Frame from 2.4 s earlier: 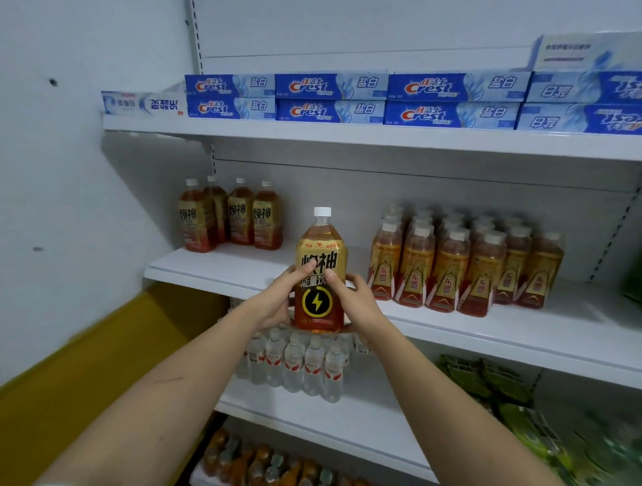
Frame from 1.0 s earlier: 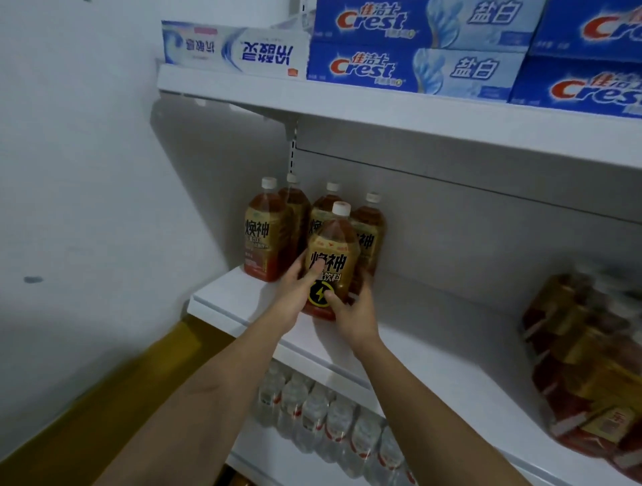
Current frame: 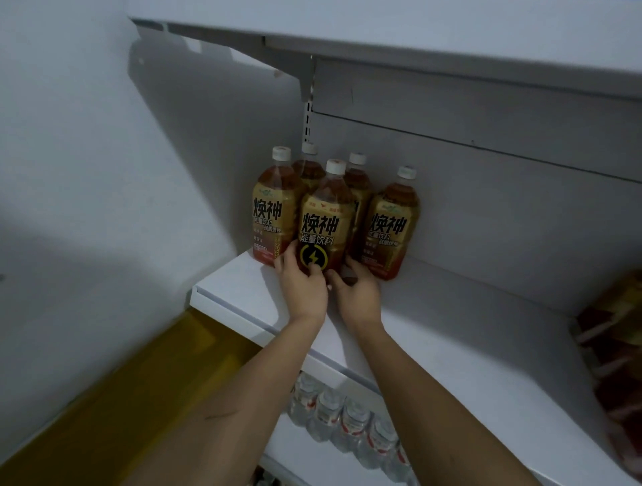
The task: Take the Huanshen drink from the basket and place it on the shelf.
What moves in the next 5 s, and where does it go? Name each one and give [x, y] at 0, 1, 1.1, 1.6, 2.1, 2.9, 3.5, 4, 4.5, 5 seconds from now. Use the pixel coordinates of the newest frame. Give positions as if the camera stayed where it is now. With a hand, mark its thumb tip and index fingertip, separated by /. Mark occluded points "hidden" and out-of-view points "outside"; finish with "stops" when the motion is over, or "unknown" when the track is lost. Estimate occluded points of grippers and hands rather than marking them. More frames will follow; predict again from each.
left hand: [310, 263]/[298, 240] [384, 438]/[360, 389] outside/[382, 438] outside outside outside outside outside outside outside
right hand: [329, 271]/[336, 257] outside/[397, 435] outside/[431, 479] outside outside outside outside outside outside outside

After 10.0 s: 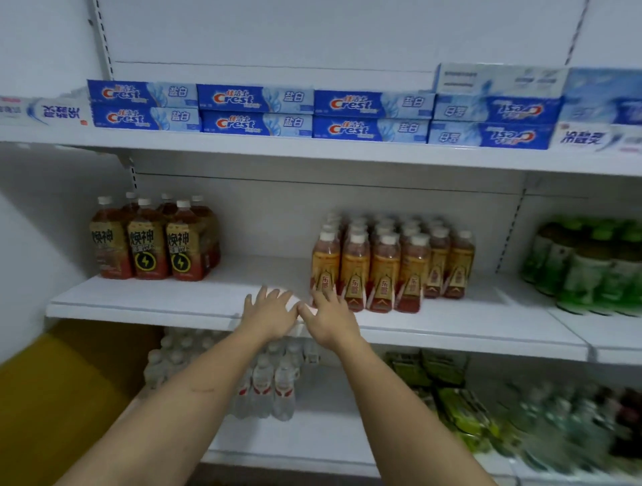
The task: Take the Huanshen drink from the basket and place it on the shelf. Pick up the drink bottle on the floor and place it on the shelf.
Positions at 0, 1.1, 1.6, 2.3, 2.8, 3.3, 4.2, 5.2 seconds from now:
left hand: [297, 302]/[290, 288] outside outside outside outside outside outside outside
right hand: [300, 301]/[312, 289] outside outside outside outside outside outside outside

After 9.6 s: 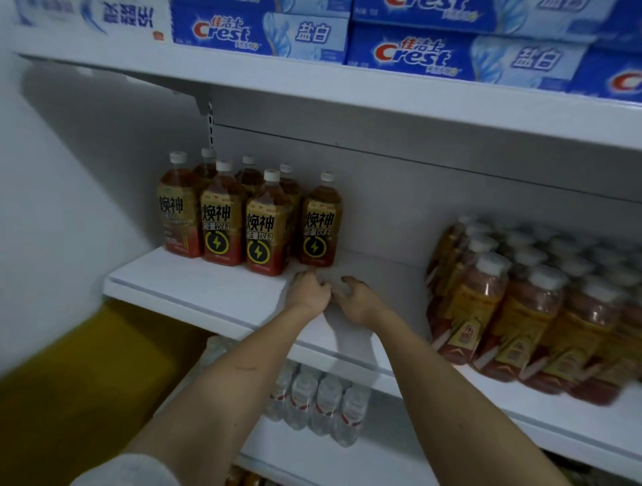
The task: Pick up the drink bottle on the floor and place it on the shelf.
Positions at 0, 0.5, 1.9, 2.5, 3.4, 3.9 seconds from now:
left hand: [324, 286]/[315, 271] [297, 391]/[280, 360] outside outside outside outside
right hand: [331, 288]/[344, 277] [316, 394]/[329, 360] unknown

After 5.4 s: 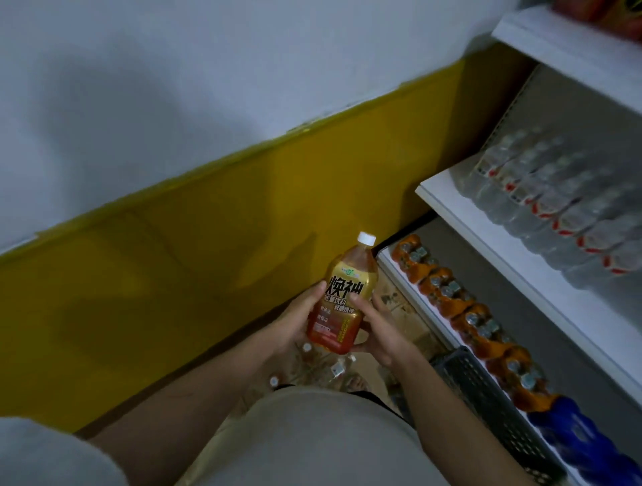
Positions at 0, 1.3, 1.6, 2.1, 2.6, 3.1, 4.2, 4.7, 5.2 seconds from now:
Huanshen energy drink bottle: [343, 297] outside outside outside outside outside outside outside outside
left hand: [331, 283]/[337, 289] outside outside outside outside outside outside outside [618, 220]/[564, 192]
right hand: [346, 295]/[351, 287] outside outside outside outside outside outside outside outside

